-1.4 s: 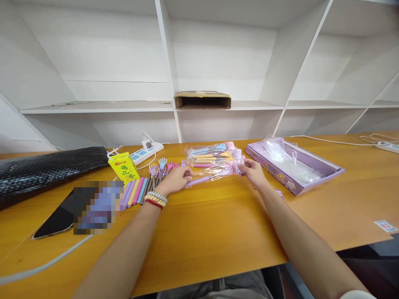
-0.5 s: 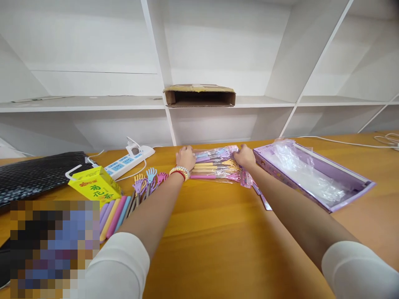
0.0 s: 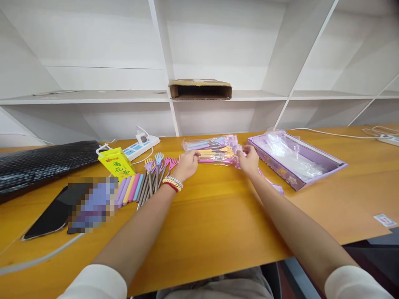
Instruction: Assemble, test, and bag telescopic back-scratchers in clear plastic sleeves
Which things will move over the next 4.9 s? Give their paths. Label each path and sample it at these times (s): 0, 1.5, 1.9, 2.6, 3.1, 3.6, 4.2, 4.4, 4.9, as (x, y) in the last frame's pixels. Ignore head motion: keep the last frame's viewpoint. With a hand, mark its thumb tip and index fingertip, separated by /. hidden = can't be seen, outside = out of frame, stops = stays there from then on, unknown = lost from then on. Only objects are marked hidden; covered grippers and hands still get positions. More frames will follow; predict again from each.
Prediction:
left hand: (193, 156)/(200, 155) (187, 179)/(192, 176) (186, 182)/(194, 177) (188, 181)/(193, 176) (185, 186)/(195, 183) (185, 175)/(189, 168) (185, 183)/(191, 175) (186, 182)/(192, 177) (184, 181)/(191, 173)
right hand: (239, 151)/(243, 147) (237, 164)/(238, 163) (237, 164)/(238, 164) (236, 166)/(237, 165) (235, 167)/(236, 166) (249, 164)/(249, 163) stops

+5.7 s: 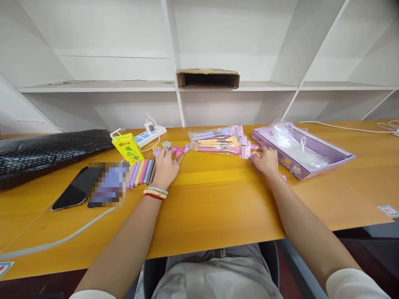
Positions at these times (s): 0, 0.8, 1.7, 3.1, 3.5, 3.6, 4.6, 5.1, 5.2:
telescopic metal back-scratcher with purple claw: (181, 159) (181, 159) (179, 162) (225, 165) stops
left hand: (172, 160)/(175, 151) (180, 166)/(177, 166) (181, 166)/(178, 163) (159, 160)/(156, 161) unknown
right hand: (256, 155)/(257, 151) (251, 156)/(252, 152) (289, 151)/(297, 150) (227, 155)/(223, 162) stops

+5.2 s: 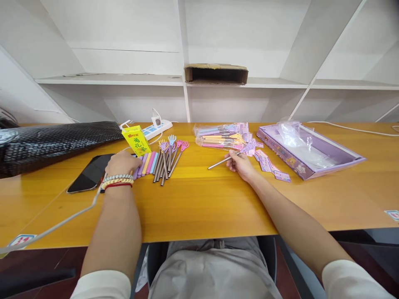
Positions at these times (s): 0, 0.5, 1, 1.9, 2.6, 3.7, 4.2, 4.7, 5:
telescopic metal back-scratcher with purple claw: (228, 159) (228, 159) (236, 152) (231, 156) (229, 158) (216, 154) (216, 160) (217, 165) (217, 167)
purple handle grip: hidden hidden (205, 156) (207, 162) (208, 164) (189, 152) (193, 159) (195, 164) (203, 166)
left hand: (143, 163)/(130, 161) (146, 157)/(136, 159) (203, 161)/(206, 157) (211, 163)/(208, 164) (214, 165)/(209, 166) (194, 154)/(184, 151) (197, 163)/(187, 160) (195, 164)/(191, 169) (207, 168)/(202, 172)
right hand: (230, 150)/(226, 158) (230, 151)/(226, 158) (248, 143)/(236, 150) (242, 149)/(235, 153) (237, 152)/(231, 155) (236, 153)/(236, 155) (230, 159)/(237, 165) (231, 167)/(239, 172) (225, 170)/(237, 173)

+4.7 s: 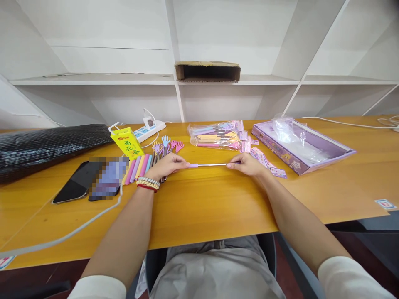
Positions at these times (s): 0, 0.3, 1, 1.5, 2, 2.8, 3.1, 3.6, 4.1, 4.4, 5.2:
telescopic metal back-scratcher with purple claw: (213, 165) (213, 168) (214, 168) (213, 166) (212, 164) (229, 144) (229, 144) (220, 143) (220, 145) (219, 148) (223, 149)
purple handle grip: (190, 165) (199, 168) (203, 168) hidden hidden hidden hidden hidden hidden hidden hidden
left hand: (191, 165)/(187, 171) (202, 169)/(198, 173) (207, 170)/(202, 170) (211, 172)/(213, 162) (212, 168)/(212, 163) (173, 150)/(175, 149) (165, 148)/(166, 148) (155, 144)/(155, 153) (152, 145)/(152, 152) (159, 148)/(156, 154) (171, 156)/(167, 155)
right hand: (228, 167)/(235, 171) (221, 170)/(234, 173) (223, 172)/(220, 171) (221, 167)/(222, 163) (223, 158)/(222, 161) (303, 136)/(301, 140) (324, 140)/(320, 144) (311, 132)/(310, 138) (310, 133)/(310, 138) (313, 132)/(306, 134) (320, 141)/(311, 140)

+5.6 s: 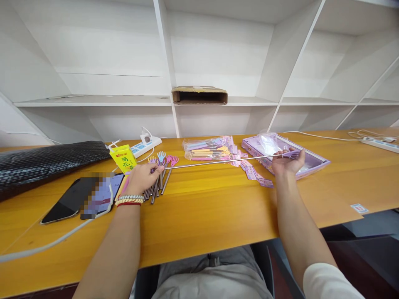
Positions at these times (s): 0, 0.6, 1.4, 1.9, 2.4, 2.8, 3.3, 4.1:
telescopic metal back-scratcher with purple claw: (217, 162) (199, 170) (200, 173) (217, 160) (213, 160) (210, 160) (209, 159) (199, 169)
purple handle grip: hidden (159, 181) (176, 183) (157, 178) (138, 173) (123, 169) (137, 173) (160, 181)
left hand: (163, 167)/(160, 172) (192, 175)/(184, 172) (205, 176)/(199, 176) (158, 161)/(153, 172) (154, 161)/(150, 169) (148, 159)/(148, 167) (144, 160)/(144, 169) (197, 168)/(186, 174)
right hand: (305, 150)/(292, 151) (227, 156)/(226, 168) (217, 160)/(218, 172) (307, 144)/(301, 153) (304, 143)/(294, 150) (292, 145)/(289, 148) (293, 146)/(284, 147) (233, 152)/(231, 157)

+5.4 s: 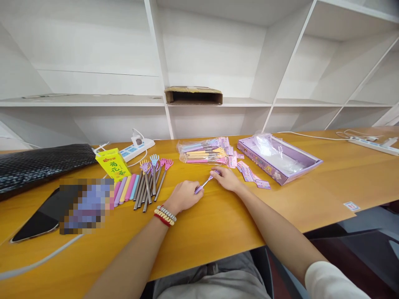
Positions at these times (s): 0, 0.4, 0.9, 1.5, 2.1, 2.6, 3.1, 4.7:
telescopic metal back-scratcher with purple claw: (202, 187) (201, 190) (199, 192) (199, 190) (215, 170) (232, 173) (223, 172) (201, 175)
purple handle grip: (195, 193) (188, 203) (190, 208) (190, 201) (182, 172) (155, 166) (149, 167) (191, 181)
left hand: (202, 189)/(197, 193) (202, 192)/(195, 196) (204, 193)/(194, 197) (201, 190)/(196, 193) (185, 174)/(188, 173) (154, 168)/(159, 163) (145, 168)/(143, 162) (197, 184)/(199, 177)
right hand: (211, 172)/(210, 171) (223, 162)/(224, 162) (280, 161)/(286, 160) (264, 149)/(266, 148) (250, 166)/(251, 164) (321, 179)/(323, 175) (324, 174)/(314, 177) (263, 150)/(259, 155)

